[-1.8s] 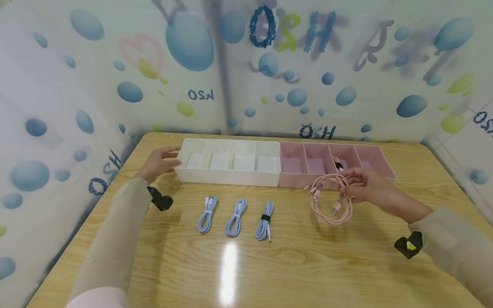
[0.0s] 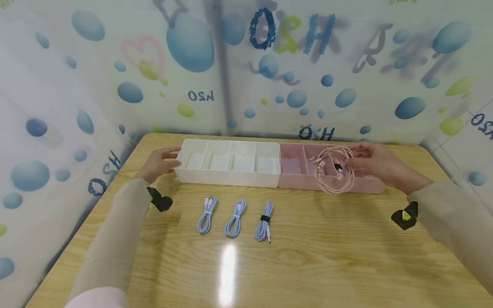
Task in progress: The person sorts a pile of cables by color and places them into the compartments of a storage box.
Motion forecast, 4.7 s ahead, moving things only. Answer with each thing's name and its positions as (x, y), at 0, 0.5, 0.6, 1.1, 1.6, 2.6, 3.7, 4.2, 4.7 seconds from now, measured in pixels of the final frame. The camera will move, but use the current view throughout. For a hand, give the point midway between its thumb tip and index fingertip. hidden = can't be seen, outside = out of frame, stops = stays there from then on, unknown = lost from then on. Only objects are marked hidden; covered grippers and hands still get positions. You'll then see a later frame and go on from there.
coiled pink cable: (334, 169) (330, 166) (329, 164) (326, 157) (327, 153) (326, 153) (322, 158) (320, 158) (317, 159)
right hand: (341, 155) (337, 151) (336, 149) (333, 143) (334, 138) (332, 140) (328, 145) (324, 145) (322, 147)

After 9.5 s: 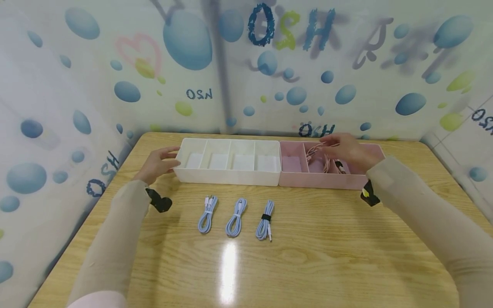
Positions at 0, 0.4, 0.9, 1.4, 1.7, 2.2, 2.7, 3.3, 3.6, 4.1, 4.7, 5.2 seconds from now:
right hand: (316, 146) (314, 146) (310, 151) (307, 161) (302, 167) (293, 177) (284, 192) (277, 200) (273, 202) (270, 206) (268, 206) (266, 206)

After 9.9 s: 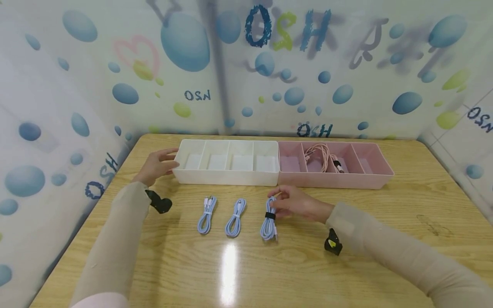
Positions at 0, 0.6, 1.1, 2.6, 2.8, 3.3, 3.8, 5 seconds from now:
blue cable with black strap: (270, 218) (270, 213) (272, 207) (274, 174) (273, 171) (270, 162) (268, 155) (265, 148)
right hand: (265, 201) (265, 195) (266, 188) (268, 157) (266, 154) (264, 145) (263, 138) (260, 132)

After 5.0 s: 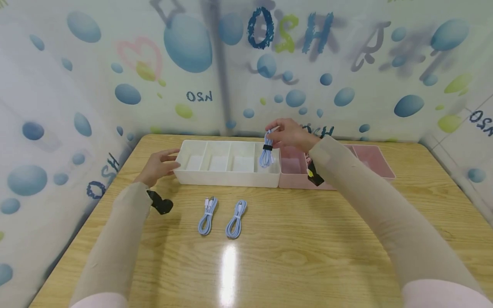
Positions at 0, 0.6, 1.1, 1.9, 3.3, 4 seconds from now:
blue cable with black strap: (267, 150) (266, 153) (264, 156) (263, 158) (262, 163) (262, 164)
right hand: (261, 134) (260, 137) (259, 141) (258, 144) (255, 152) (255, 154)

